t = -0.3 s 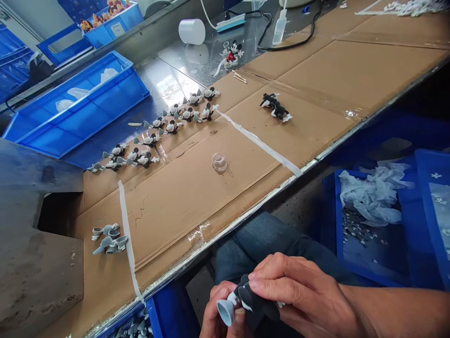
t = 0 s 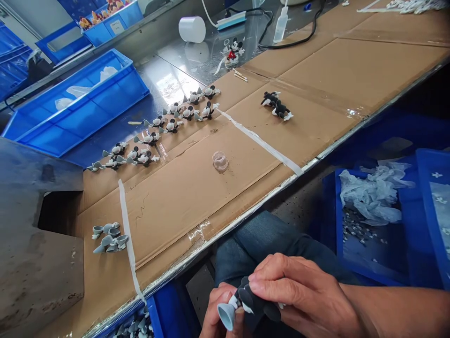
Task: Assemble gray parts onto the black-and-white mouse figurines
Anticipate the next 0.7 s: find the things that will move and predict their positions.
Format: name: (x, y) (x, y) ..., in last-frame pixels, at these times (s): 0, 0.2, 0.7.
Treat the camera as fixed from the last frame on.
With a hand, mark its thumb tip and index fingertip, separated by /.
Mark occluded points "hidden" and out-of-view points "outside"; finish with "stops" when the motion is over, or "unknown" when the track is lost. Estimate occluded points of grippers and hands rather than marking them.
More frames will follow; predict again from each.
black-and-white mouse figurine: (258, 302) (260, 308) (228, 305)
gray funnel-shaped part: (228, 314) (230, 321) (203, 319)
left hand: (243, 305)/(231, 299) (247, 308)/(234, 304) (224, 331)/(215, 293)
right hand: (271, 297)/(249, 292) (275, 300)/(251, 299) (221, 320)/(229, 297)

